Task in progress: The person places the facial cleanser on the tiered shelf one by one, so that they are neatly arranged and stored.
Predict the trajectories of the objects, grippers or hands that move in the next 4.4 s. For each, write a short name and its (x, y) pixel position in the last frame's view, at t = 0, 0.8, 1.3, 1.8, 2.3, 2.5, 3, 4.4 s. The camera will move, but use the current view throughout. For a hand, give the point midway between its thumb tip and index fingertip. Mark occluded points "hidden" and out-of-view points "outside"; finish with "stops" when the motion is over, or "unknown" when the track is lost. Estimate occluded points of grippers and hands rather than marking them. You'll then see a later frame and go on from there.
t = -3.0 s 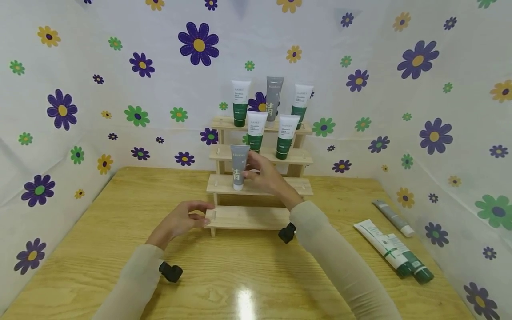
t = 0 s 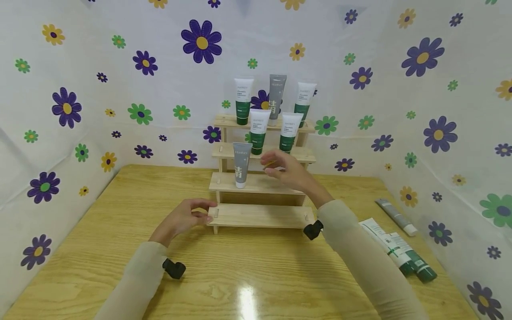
right hand: (265, 164) (323, 170) (356, 183) unknown

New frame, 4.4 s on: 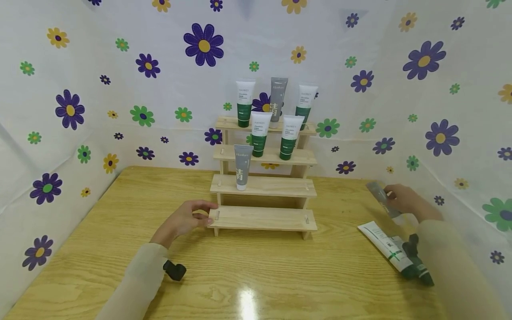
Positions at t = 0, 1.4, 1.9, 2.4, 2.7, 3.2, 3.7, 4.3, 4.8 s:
gray cleanser tube with white cap: hidden (321, 172) (299, 168) (282, 168) (279, 168) (277, 168) stops

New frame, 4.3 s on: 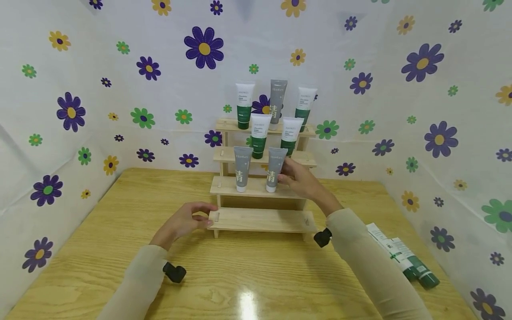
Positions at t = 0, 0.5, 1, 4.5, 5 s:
half white, half green cleanser tube: (416, 262) (416, 262) (416, 262) (406, 226) (383, 207)
right hand: (277, 167) (306, 174) (355, 193) (397, 215) (373, 200)

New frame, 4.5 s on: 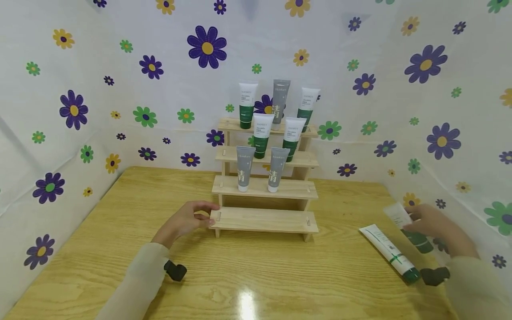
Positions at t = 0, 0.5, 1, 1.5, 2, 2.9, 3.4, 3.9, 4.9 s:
half white, half green cleanser tube: (409, 228) (385, 208) (365, 194) (345, 183) (335, 177) (320, 169) (312, 169) (308, 170) hidden
right hand: (399, 216) (375, 201) (357, 187) (339, 178) (330, 172) (318, 164) (311, 164) (308, 164) unknown

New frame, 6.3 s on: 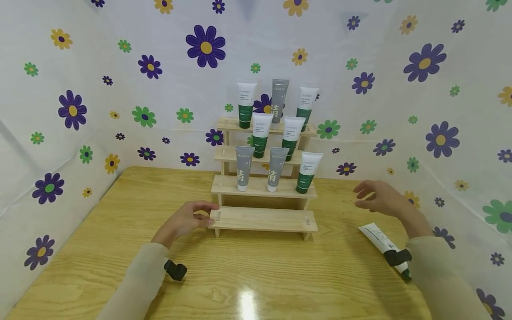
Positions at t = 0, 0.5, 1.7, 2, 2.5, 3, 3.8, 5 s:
large white tube with green cross lines and green cap: (386, 250) (386, 250) (385, 250) (384, 250) (372, 229) (356, 210) (342, 202) (324, 197)
right hand: (352, 198) (380, 226) (381, 243) (379, 242) (366, 223) (348, 205) (336, 195) (319, 189)

